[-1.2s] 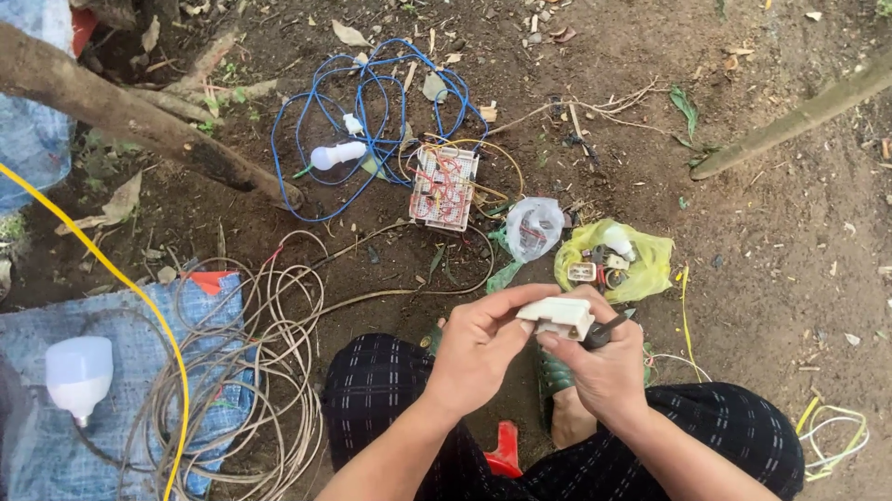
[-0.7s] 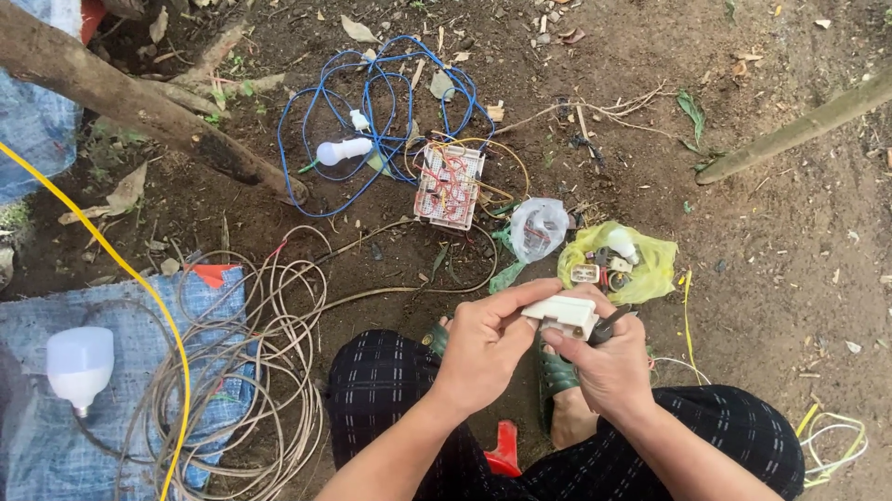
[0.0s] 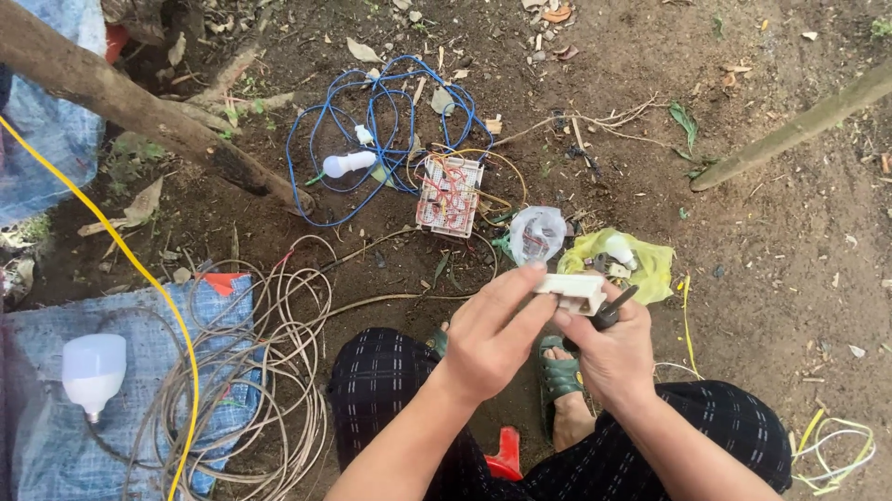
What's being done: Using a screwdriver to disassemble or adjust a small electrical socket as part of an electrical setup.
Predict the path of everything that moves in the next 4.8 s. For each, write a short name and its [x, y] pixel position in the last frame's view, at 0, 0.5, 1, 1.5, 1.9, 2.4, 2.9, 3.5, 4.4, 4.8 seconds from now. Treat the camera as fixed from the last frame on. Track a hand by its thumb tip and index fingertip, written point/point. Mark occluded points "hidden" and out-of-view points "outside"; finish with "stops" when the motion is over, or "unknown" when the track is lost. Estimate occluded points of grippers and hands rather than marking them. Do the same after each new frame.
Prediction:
small white electrical socket: [571, 292] [528, 279] [535, 298] [542, 290] [541, 295] [542, 301] [542, 306] stops
black-handled screwdriver: [610, 310] [594, 342] [628, 326] [609, 320] [607, 323] [608, 324] [601, 333] [602, 337] [609, 344] [608, 352]
left hand: [558, 300]/[556, 298] [536, 312]/[527, 289] [534, 325]/[544, 298] [542, 313]/[546, 295] [541, 320]/[539, 305] [545, 328]/[539, 313] [544, 331]/[540, 319] [544, 336]/[543, 320] [540, 333]/[542, 317] [538, 335]/[536, 319]
right hand: [544, 312]/[562, 286] [547, 318]/[554, 295] [582, 350]/[608, 266] [615, 341]/[612, 303] [619, 339]/[614, 310] [634, 327]/[607, 309] [608, 350]/[638, 337] [613, 359]/[620, 328] [609, 350]/[609, 341] [602, 352]/[613, 351]

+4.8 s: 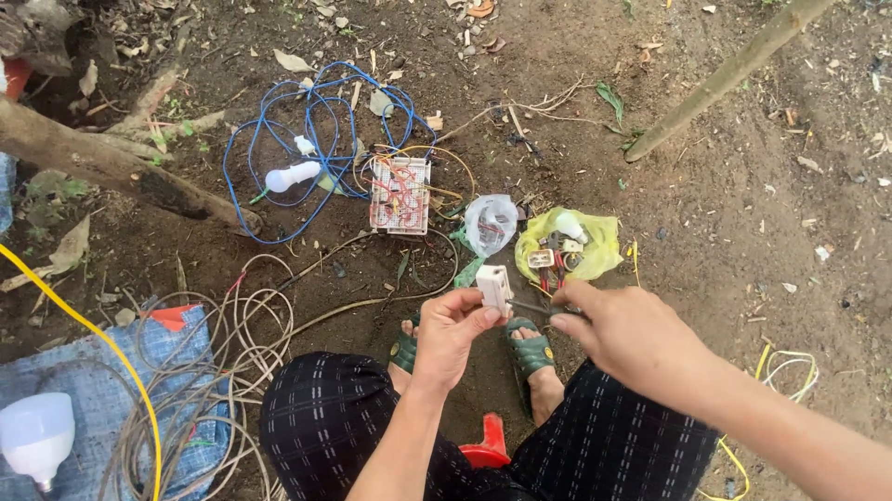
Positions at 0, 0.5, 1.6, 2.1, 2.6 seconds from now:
small white electrical socket: [495, 289] [499, 304] [471, 260] [453, 233] [493, 209]
black-handled screwdriver: [560, 315] [553, 333] [588, 263] [532, 224] [533, 202]
left hand: [497, 312]/[494, 298] [498, 329]/[496, 309] [471, 291]/[463, 281] [447, 250]/[443, 244] [471, 210]/[471, 208]
right hand: [556, 317]/[567, 314] [553, 361]/[552, 330] [578, 276]/[554, 255] [526, 239]/[523, 218] [483, 244]/[480, 237]

